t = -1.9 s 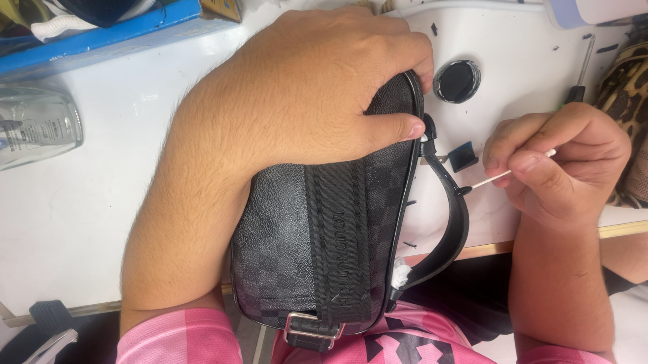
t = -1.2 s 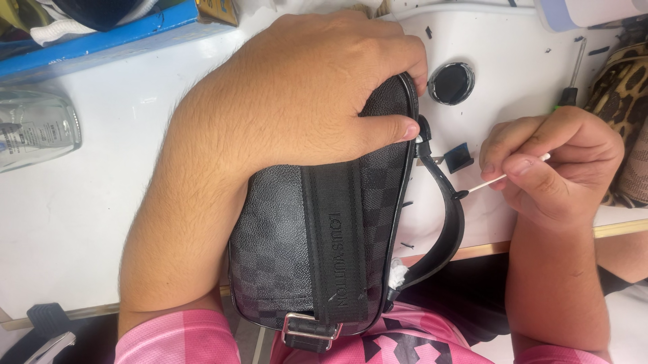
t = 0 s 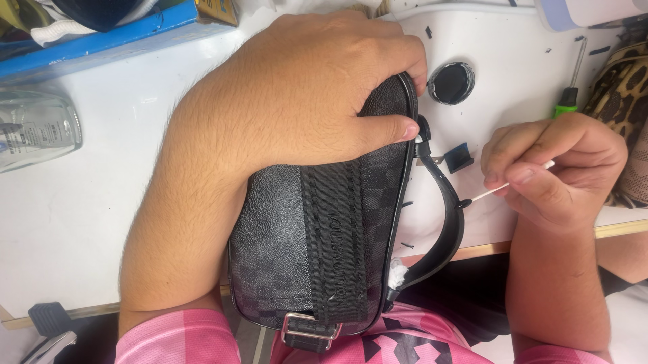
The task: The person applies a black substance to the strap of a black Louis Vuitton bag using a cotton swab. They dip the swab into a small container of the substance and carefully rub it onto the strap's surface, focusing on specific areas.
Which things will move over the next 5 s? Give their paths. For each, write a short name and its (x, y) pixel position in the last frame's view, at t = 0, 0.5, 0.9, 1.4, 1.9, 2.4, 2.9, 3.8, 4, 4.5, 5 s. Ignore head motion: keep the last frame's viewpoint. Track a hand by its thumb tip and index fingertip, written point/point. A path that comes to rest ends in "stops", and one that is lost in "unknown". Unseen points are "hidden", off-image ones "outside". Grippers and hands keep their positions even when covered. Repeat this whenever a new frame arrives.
black checkered Louis Vuitton bag: (325, 203) (325, 203) (325, 203) (328, 201) (325, 213) (337, 248) (304, 206) stops
cotton swab with black tip: (505, 185) (504, 185) (506, 189) (531, 187) (547, 119) (512, 100) (495, 89) (494, 123) (476, 132) (467, 137) (467, 138)
left hand: (405, 129)/(410, 86) (405, 128)/(410, 87) (405, 128)/(408, 88) (409, 134)/(395, 71) (403, 181)/(412, 65) (405, 225)/(438, 93) (388, 144)/(370, 53) (385, 123)/(362, 60) (385, 124)/(362, 62) (381, 124)/(358, 67) (381, 123)/(359, 68)
right hand: (520, 167)/(533, 168) (520, 169)/(533, 167) (517, 174)/(533, 173) (571, 179)/(562, 170) (562, 127)/(567, 130) (509, 101)/(520, 96) (497, 94)/(507, 90) (487, 114)/(492, 122) (472, 121)/(477, 124) (467, 120)/(466, 123) (466, 123)/(466, 125)

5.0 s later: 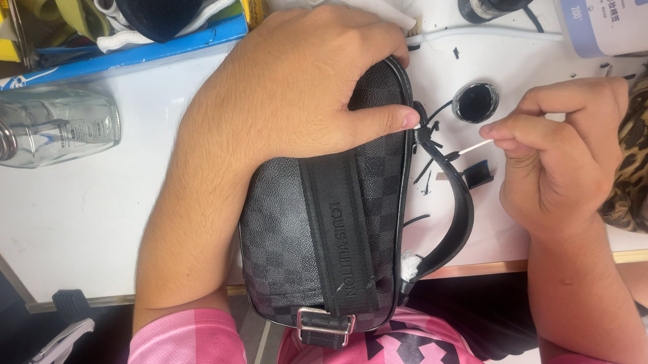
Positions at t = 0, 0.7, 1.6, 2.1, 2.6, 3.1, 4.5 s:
cotton swab with black tip: (493, 140) (495, 144) (493, 144) (500, 151) (504, 155) (508, 157) (512, 164)
right hand: (492, 125)/(492, 126) (492, 127)/(495, 130) (492, 127)/(497, 130) (497, 132)/(502, 138) (503, 135)/(507, 143) (511, 136)/(513, 141) (515, 142)/(513, 154)

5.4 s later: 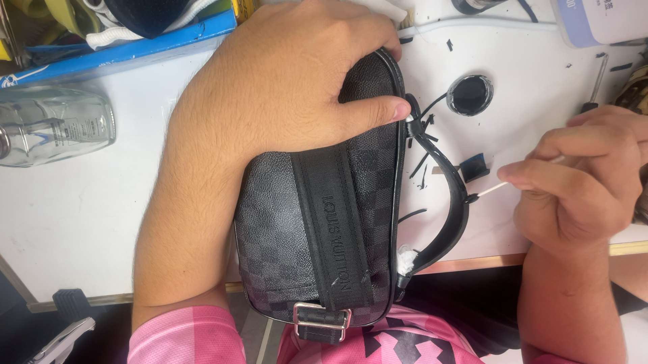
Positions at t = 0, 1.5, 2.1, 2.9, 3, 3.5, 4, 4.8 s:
cotton swab with black tip: (512, 180) (528, 160) (511, 164) (512, 170) (512, 172) (517, 181) (518, 190) (534, 206)
right hand: (511, 152)/(511, 165) (534, 151)/(528, 158) (509, 150)/(514, 150) (510, 152)/(515, 155) (513, 153)/(516, 157) (515, 162)/(520, 166) (511, 172)/(521, 176) (534, 200)/(545, 189)

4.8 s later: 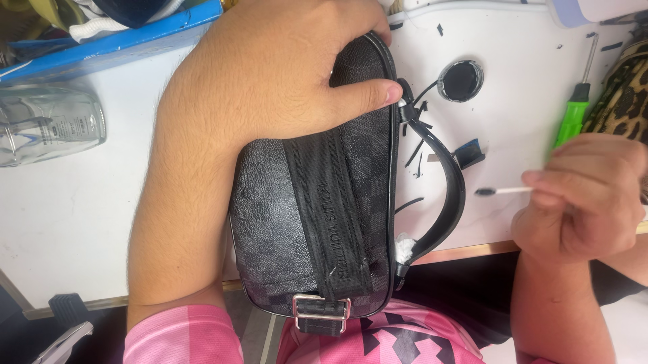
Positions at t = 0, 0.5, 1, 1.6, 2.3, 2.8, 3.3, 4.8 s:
black checkered Louis Vuitton bag: (314, 176) (315, 167) (338, 171) (312, 174) (318, 177) stops
cotton swab with black tip: (526, 189) (546, 127) (534, 118) (496, 106) (483, 100) (534, 145) (518, 169) (518, 187)
left hand: (391, 95)/(375, 43) (391, 118)/(389, 29) (392, 134)/(407, 30) (383, 100)/(354, 28) (383, 84)/(354, 30) (383, 82)/(360, 32) (386, 85)/(368, 34) (385, 88)/(368, 36)
right hand: (527, 183)/(537, 173) (547, 135)/(550, 141) (541, 127)/(538, 122) (503, 109)/(523, 113) (498, 93)/(524, 96) (567, 136)/(568, 151) (546, 162)/(566, 163) (544, 179)/(570, 178)

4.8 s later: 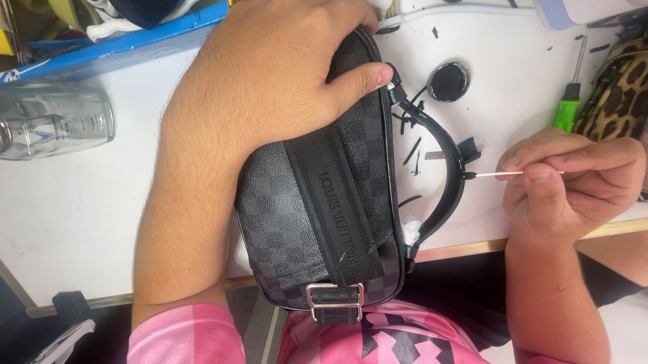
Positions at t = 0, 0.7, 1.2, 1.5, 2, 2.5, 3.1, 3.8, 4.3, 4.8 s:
black checkered Louis Vuitton bag: (317, 167) (316, 167) (315, 166) (313, 163) (313, 171) (300, 177) (287, 180) stops
cotton swab with black tip: (512, 174) (514, 186) (525, 186) (506, 97) (474, 83) (499, 91) (502, 159) (498, 154) (498, 159) (497, 166)
left hand: (381, 76)/(363, 26) (381, 73)/(362, 24) (380, 71)/(360, 29) (376, 67)/(363, 21) (341, 65)/(330, 19) (316, 85)/(291, 39) (310, 156)/(278, 95) unknown
right hand: (537, 164)/(563, 163) (539, 178)/(571, 169) (565, 179)/(582, 171) (535, 97)/(555, 110) (489, 71)/(512, 84) (527, 74)/(542, 91) (531, 159)/(547, 150) (524, 150)/(552, 143) (524, 150)/(553, 150) (522, 160)/(554, 154)

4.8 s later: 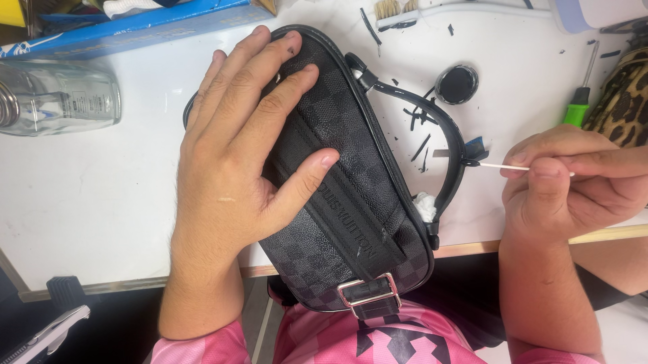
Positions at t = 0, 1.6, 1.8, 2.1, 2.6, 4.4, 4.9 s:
cotton swab with black tip: (518, 168) (481, 97) (479, 102) (496, 107) (522, 167) (510, 182) (509, 192)
right hand: (546, 163)/(578, 159) (493, 99)/(509, 110) (492, 100)/(505, 111) (520, 99)/(533, 118) (560, 159)/(579, 152) (539, 174)/(568, 173) (534, 188)/(562, 183)

